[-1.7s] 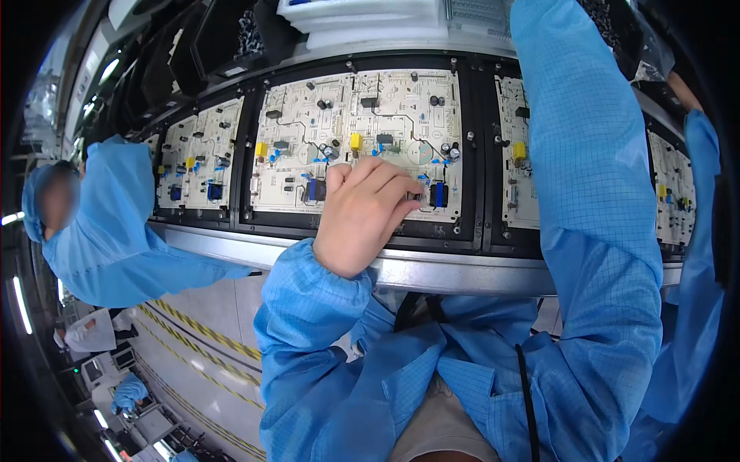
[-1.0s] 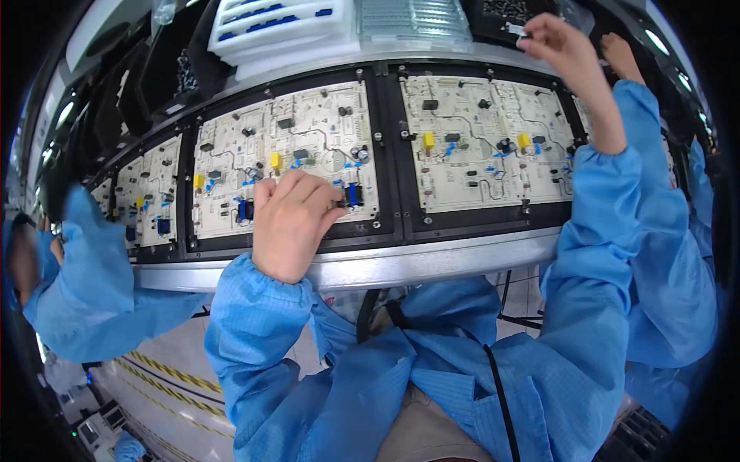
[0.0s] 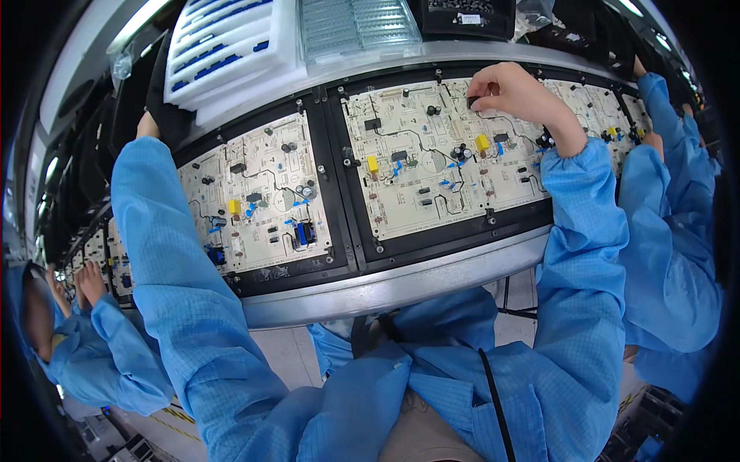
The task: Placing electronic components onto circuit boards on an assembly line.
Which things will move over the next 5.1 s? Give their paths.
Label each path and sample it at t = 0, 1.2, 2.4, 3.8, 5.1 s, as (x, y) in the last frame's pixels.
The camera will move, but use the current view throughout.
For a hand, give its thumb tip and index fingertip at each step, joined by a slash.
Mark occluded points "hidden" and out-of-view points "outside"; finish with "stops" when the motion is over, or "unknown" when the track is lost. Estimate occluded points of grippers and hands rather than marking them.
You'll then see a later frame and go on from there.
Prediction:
small black capacitor: hidden hidden (429, 199) (449, 208) (449, 208)
small black cylindrical component: hidden hidden hidden (550, 111) (516, 98)
left hand: (193, 116)/(177, 104) (154, 92)/(161, 77) (422, 200)/(429, 184) (314, 23)/(303, 7) (270, 9)/outside
right hand: (475, 107)/(473, 96) (474, 99)/(465, 93) (457, 0)/outside (543, 109)/(541, 104) (511, 96)/(510, 89)

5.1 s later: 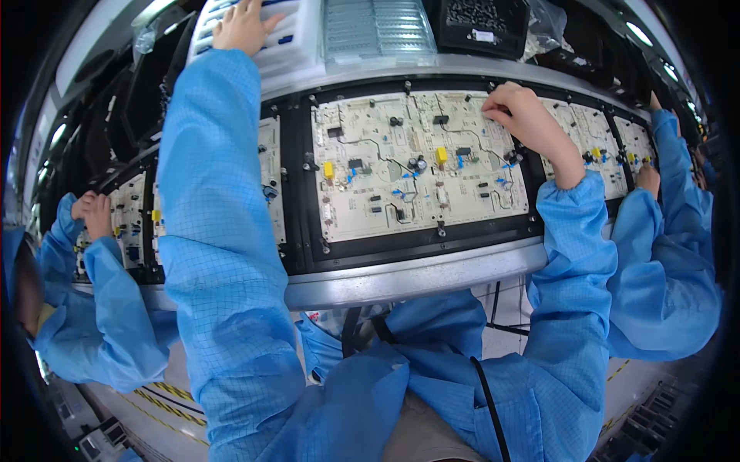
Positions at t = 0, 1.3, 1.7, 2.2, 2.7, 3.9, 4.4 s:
blue and black transformer: hidden (301, 36) (277, 3) (391, 127) (355, 96) (347, 99) (428, 160)
left hand: (272, 16)/outside (300, 42)/(303, 29) (271, 14)/(264, 5) (394, 137)/(404, 115) (353, 92)/(359, 83) (368, 101)/(362, 105) (430, 187)/(432, 145)
right hand: (490, 113)/(489, 107) (490, 118)/(488, 112) (483, 94)/(481, 89) (480, 23)/(479, 17) (491, 11)/(494, 7) (515, 56)/(518, 56) (511, 67)/(517, 66)

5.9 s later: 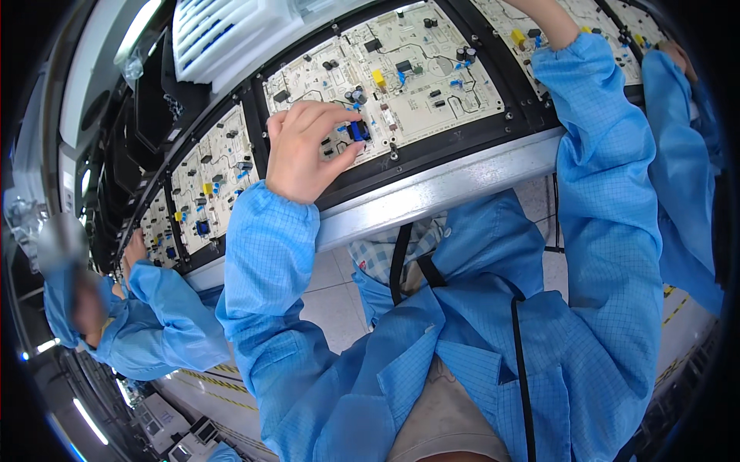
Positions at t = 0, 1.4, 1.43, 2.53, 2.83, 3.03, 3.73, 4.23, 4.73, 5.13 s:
small black capacitor: hidden hidden hidden hidden hidden hidden (176, 77) (185, 74) (266, 70) (428, 120)
left hand: (355, 146)/(354, 118) (351, 147)/(350, 119) (348, 148)/(349, 120) (171, 94)/(176, 100) (199, 94)/(197, 94) (200, 92)/(198, 93) (176, 78)/(172, 76) (181, 80)/(177, 77) (262, 83)/(264, 62) (428, 128)/(424, 110)

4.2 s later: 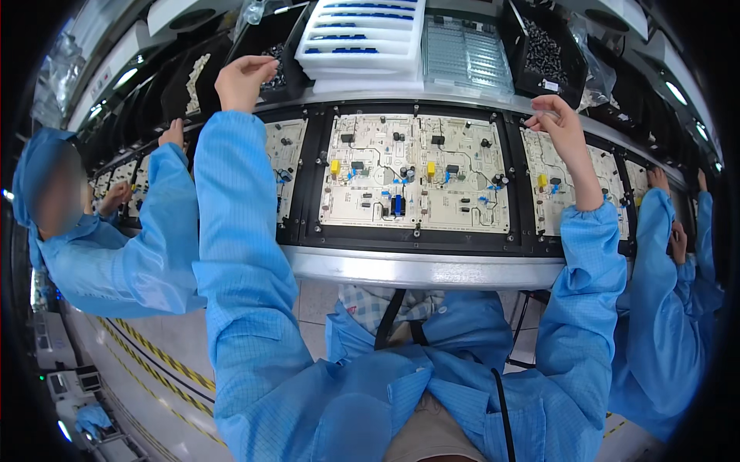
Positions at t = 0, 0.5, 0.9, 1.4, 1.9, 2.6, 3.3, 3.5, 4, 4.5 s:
blue and black transformer: hidden hidden hidden hidden hidden hidden (488, 106) (519, 144) (522, 162) (499, 196)
small black cylindrical component: (524, 125) (520, 122) (519, 121) (522, 124) (547, 85) hidden hidden hidden hidden hidden
small black capacitor: (277, 62) (363, 114) (457, 217) (472, 216) (470, 210) hidden hidden (477, 217) stops
left hand: (273, 65)/(270, 60) (356, 122)/(363, 105) (453, 223)/(456, 208) (468, 224)/(467, 212) (471, 219)/(466, 209) (482, 229)/(484, 213) (468, 165)/(480, 148) (310, 53)/(308, 37) (294, 82)/(291, 77) (301, 102)/(291, 85)
right hand: (539, 113)/(531, 100) (531, 110)/(532, 102) (525, 113)/(524, 107) (531, 115)/(532, 115) (552, 94)/(553, 90) (387, 54)/(392, 47) (484, 123)/(486, 96) (514, 164)/(513, 134) (519, 182)/(514, 150) (509, 210)/(500, 182)

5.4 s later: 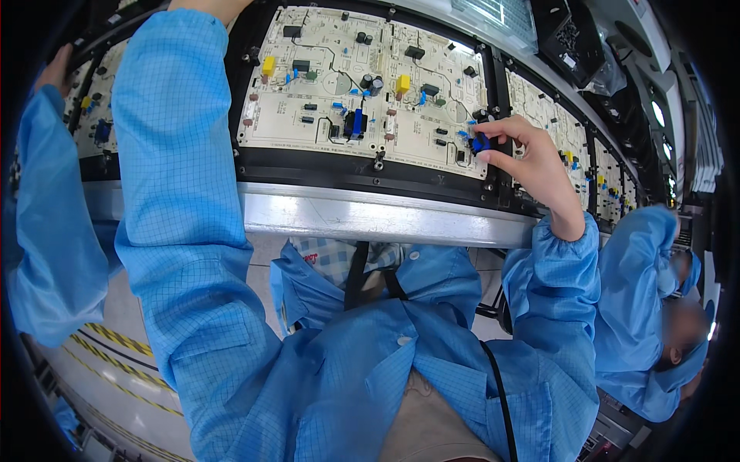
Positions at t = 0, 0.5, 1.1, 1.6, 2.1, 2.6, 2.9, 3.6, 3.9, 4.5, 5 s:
blue and black transformer: (480, 143) (472, 158) (481, 155) (499, 144) (499, 144) hidden hidden hidden hidden hidden hidden
clear tray of black components: hidden hidden hidden hidden hidden hidden hidden hidden hidden (534, 27) (506, 10)
left hand: outside outside (280, 11)/outside outside unknown
right hand: (484, 161)/(478, 129) (475, 171)/(472, 139) (477, 171)/(482, 146) unknown

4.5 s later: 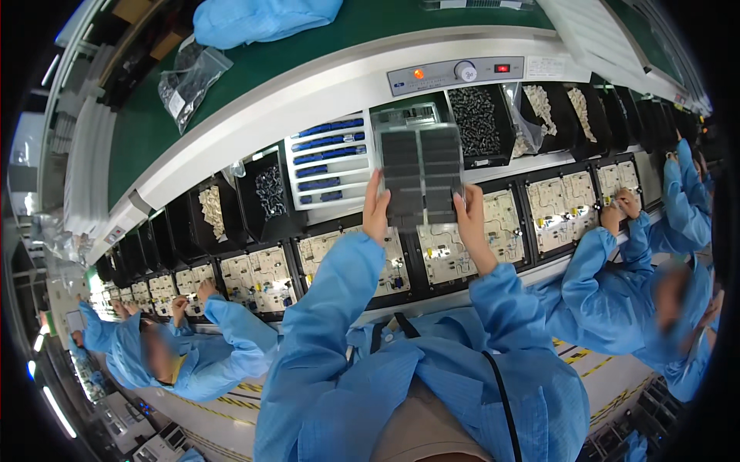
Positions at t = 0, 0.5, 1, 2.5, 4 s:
clear tray of black components: (422, 173) (410, 149) (412, 155) (438, 158) (479, 112)
left hand: (386, 194)/(374, 171) (393, 161)/(371, 148) (384, 160)/(370, 149) (414, 168)/(402, 156) (444, 137)/(439, 149)
right hand: (455, 197)/(460, 186) (437, 166)/(448, 153) (450, 178)/(447, 169) (488, 201)/(486, 180) (519, 86)/(521, 79)

